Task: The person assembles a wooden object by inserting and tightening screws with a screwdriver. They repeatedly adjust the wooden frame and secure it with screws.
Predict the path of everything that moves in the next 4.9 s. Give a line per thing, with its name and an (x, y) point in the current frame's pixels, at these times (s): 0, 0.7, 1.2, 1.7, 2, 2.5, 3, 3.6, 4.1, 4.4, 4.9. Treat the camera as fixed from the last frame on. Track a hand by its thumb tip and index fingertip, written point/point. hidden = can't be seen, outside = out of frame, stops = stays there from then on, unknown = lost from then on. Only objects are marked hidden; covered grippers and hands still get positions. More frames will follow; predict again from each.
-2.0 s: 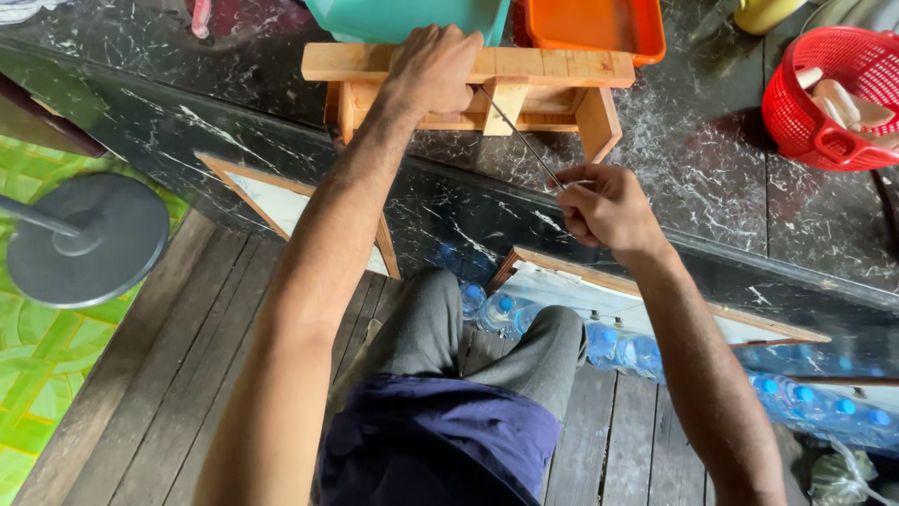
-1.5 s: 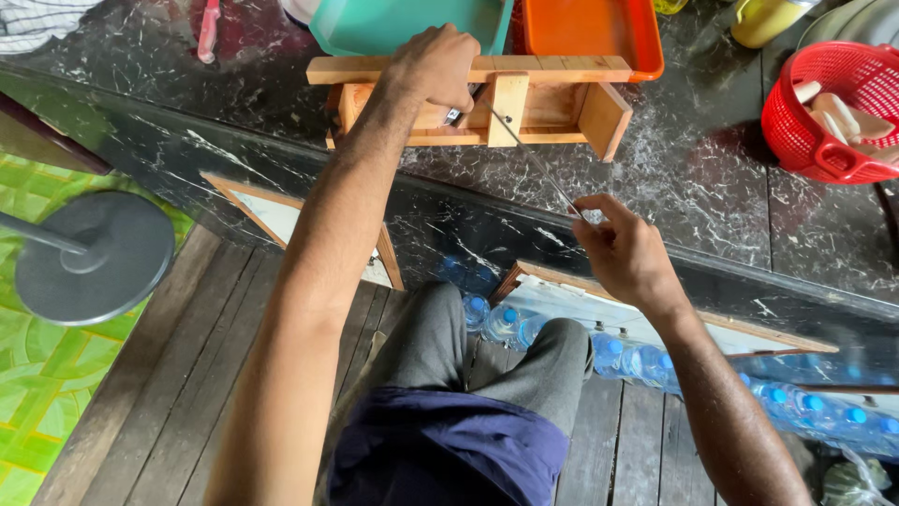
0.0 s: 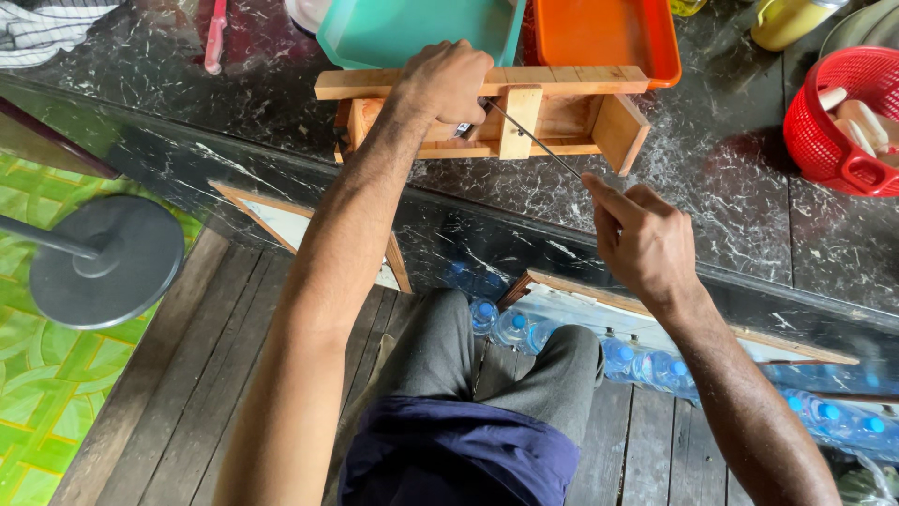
long thin screwdriver: (559, 160) (563, 163) (562, 155) (565, 156) (569, 138) (578, 146) (578, 130) (561, 183) (548, 185) (549, 181) (561, 180)
left hand: (467, 114)/(473, 77) (467, 116)/(476, 80) (462, 115)/(472, 94) (455, 110)/(469, 81) (458, 110)/(465, 84) (461, 119)/(465, 91) (464, 106)/(467, 77) (473, 120)/(462, 99) (470, 128)/(460, 104) (470, 127)/(461, 107) (470, 127)/(462, 116)
right hand: (597, 200)/(587, 176) (600, 202)/(588, 179) (608, 192)/(591, 160) (593, 181)/(586, 172) (611, 171)/(595, 142) (599, 172)/(590, 158) (624, 154)/(622, 145) (596, 206)/(580, 189) (581, 211)/(569, 193) (594, 211)/(568, 185) (608, 202)/(605, 180)

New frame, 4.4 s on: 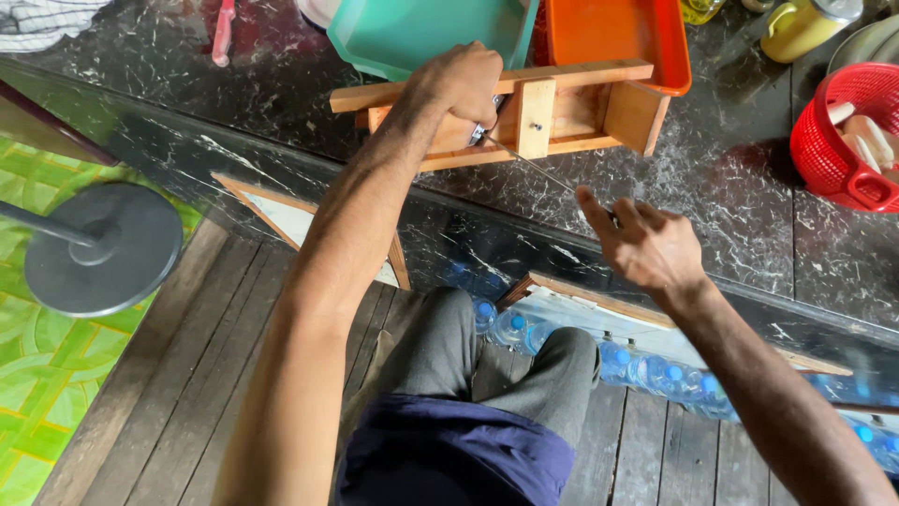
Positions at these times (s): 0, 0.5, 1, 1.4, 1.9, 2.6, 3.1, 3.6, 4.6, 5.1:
wooden mandoline slicer: (501, 117) (502, 126) (502, 127) (501, 125) (503, 130) (499, 133) (504, 139) (509, 138) (511, 127) (517, 136)
long thin screwdriver: (559, 181) (570, 181) (564, 176) (565, 179) (562, 185) (560, 182) (559, 192) (565, 190) (593, 203) (589, 213)
left hand: (479, 122)/(470, 102) (478, 122)/(471, 111) (476, 125)/(465, 112) (478, 124)/(470, 109) (474, 130)/(466, 117) (473, 133)/(466, 120) (467, 126)/(468, 122) (477, 128)/(471, 122) (485, 134)/(479, 108) (500, 139)/(508, 110)
right hand: (603, 213)/(578, 186) (616, 205)/(614, 183) (619, 200)/(592, 185) (600, 201)/(595, 182) (591, 204)/(582, 197) (622, 220)/(583, 197) (596, 218)/(587, 203) (598, 221)/(580, 200) (636, 234)/(630, 216) (629, 247)/(624, 229)

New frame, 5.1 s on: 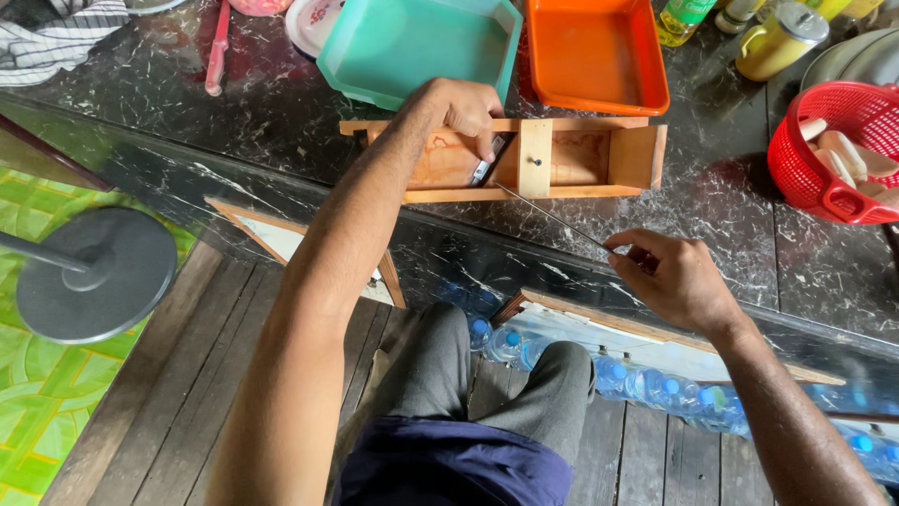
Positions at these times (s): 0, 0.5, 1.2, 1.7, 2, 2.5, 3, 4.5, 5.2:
wooden mandoline slicer: (506, 160) (510, 170) (528, 168) (576, 170) (602, 194) (598, 196) (594, 195) (565, 168) (564, 170)
long thin screwdriver: (576, 231) (572, 235) (604, 248) (697, 179) (730, 183) (678, 188) (676, 194) (736, 163) (744, 180)
left hand: (490, 163)/(496, 137) (493, 169)/(503, 147) (508, 165)/(526, 141) (562, 154)/(589, 137) (600, 198)/(609, 182) (595, 218)/(605, 204) (579, 206)/(582, 198) (530, 191)/(569, 164) (540, 170)/(551, 163)
right hand: (615, 261)/(609, 245) (611, 266)/(607, 253) (652, 291)/(644, 271) (684, 250)/(684, 259) (684, 229)/(683, 240) (657, 248)/(666, 265) (663, 255)/(669, 262) (701, 213)/(702, 232) (690, 249)/(703, 244)

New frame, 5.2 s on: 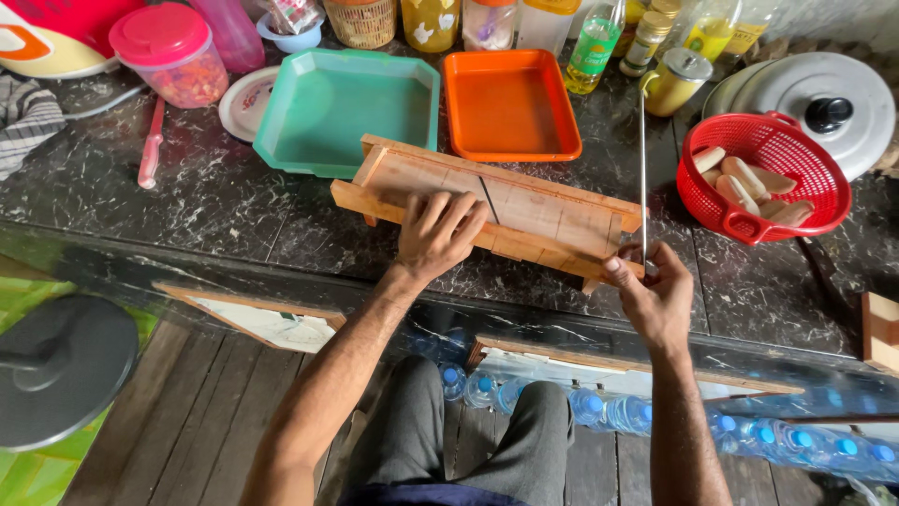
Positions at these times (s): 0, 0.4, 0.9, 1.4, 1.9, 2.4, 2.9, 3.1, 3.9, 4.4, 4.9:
wooden mandoline slicer: (489, 208) (490, 208) (492, 206) (518, 202) (522, 216) (513, 230) (513, 222) (514, 221) (585, 237) (660, 263) (655, 296)
long thin screwdriver: (643, 197) (646, 199) (673, 198) (750, 144) (714, 132) (659, 150) (652, 145) (600, 156) (632, 143) (774, 226) (805, 314)
left hand: (468, 210)/(476, 203) (476, 214)/(492, 204) (490, 211)/(490, 200) (496, 192)/(518, 168) (505, 217)/(522, 189) (497, 233)/(509, 199) (497, 220)/(510, 191) (502, 218)/(513, 197) (574, 220)/(590, 206) (659, 250)/(670, 232) (658, 277)/(672, 263)
right hand: (611, 264)/(623, 257) (614, 261)/(623, 266) (621, 257)/(629, 265) (691, 181)/(679, 203) (691, 172)/(691, 176) (677, 164)/(654, 200) (668, 200)/(659, 190) (612, 196)/(614, 188) (658, 172)/(651, 174) (823, 265)/(795, 264) (876, 363)/(844, 361)

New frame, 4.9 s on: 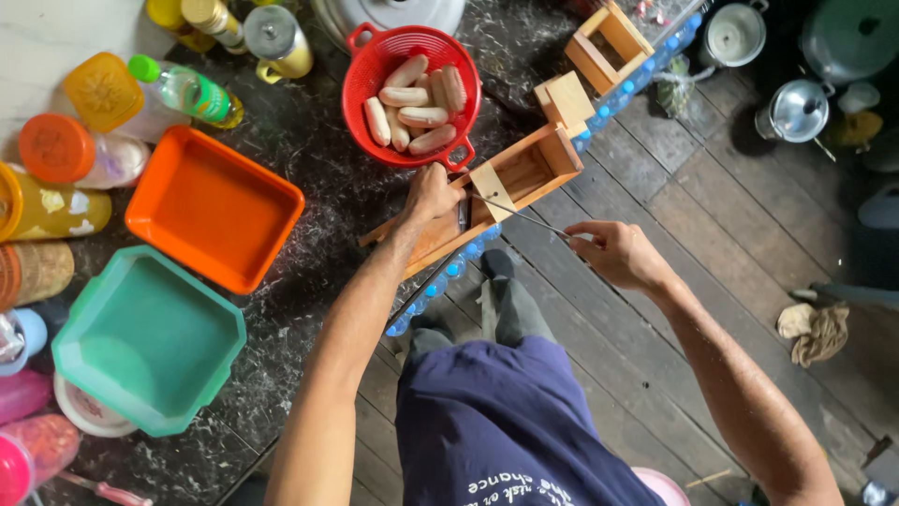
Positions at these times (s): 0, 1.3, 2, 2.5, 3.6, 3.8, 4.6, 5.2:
wooden mandoline slicer: (473, 205) (479, 184) (480, 180) (479, 178) (477, 174) (476, 170) (480, 187) (483, 188)
long thin screwdriver: (541, 225) (536, 205) (534, 196) (534, 192) (536, 164) stops
left hand: (464, 192)/(461, 170) (480, 220)/(465, 201) (478, 212)/(466, 199) (480, 211)/(467, 197) (492, 213)/(468, 178) (490, 205)/(467, 176) (472, 204)/(471, 201) (473, 206)/(475, 203)
right hand: (575, 244)/(568, 233) (565, 214)/(551, 206) (565, 200)/(552, 196) (561, 195)/(547, 189) (551, 157)/(546, 159) (548, 149)/(547, 147) (575, 138)/(549, 145) (550, 143)/(566, 145)

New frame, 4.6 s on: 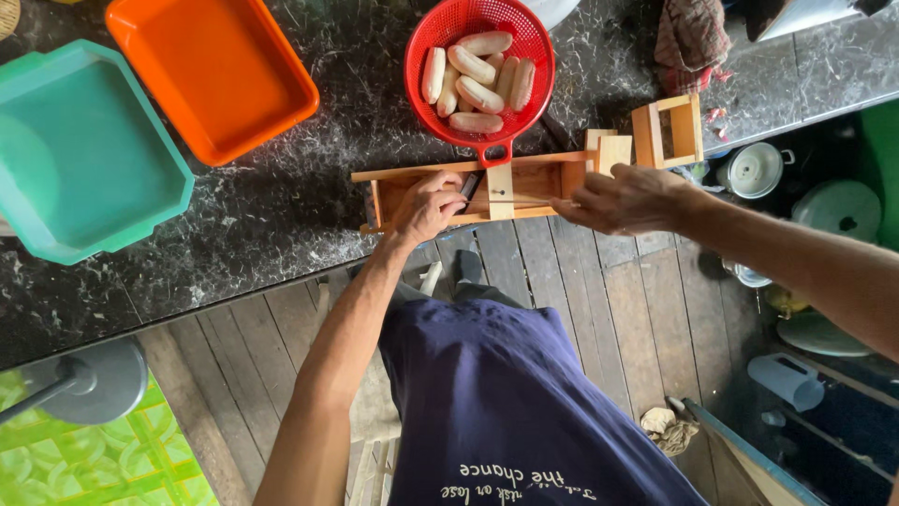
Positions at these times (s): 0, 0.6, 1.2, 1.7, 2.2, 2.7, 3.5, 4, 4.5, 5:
wooden mandoline slicer: (478, 193) (480, 195) (481, 192) (480, 191) (467, 175) stops
long thin screwdriver: (545, 201) (538, 200) (542, 199) (544, 208) (531, 207) (526, 192) (516, 184) (512, 176) (508, 183) (514, 189)
left hand: (461, 204)/(462, 200) (461, 205)/(464, 204) (467, 204)/(467, 199) (462, 203)/(464, 200) (448, 182)/(454, 184) (466, 216)/(454, 178) (460, 216)/(454, 177) (446, 187)/(451, 182) stops
right hand: (586, 208)/(560, 199) (562, 198)/(574, 208) (568, 209)/(562, 191) (587, 219)/(557, 202) (551, 212)/(542, 224) (544, 200)/(534, 187) (552, 187)/(557, 197) (522, 184)/(518, 156) (541, 180)/(541, 167) (543, 193)/(541, 187)

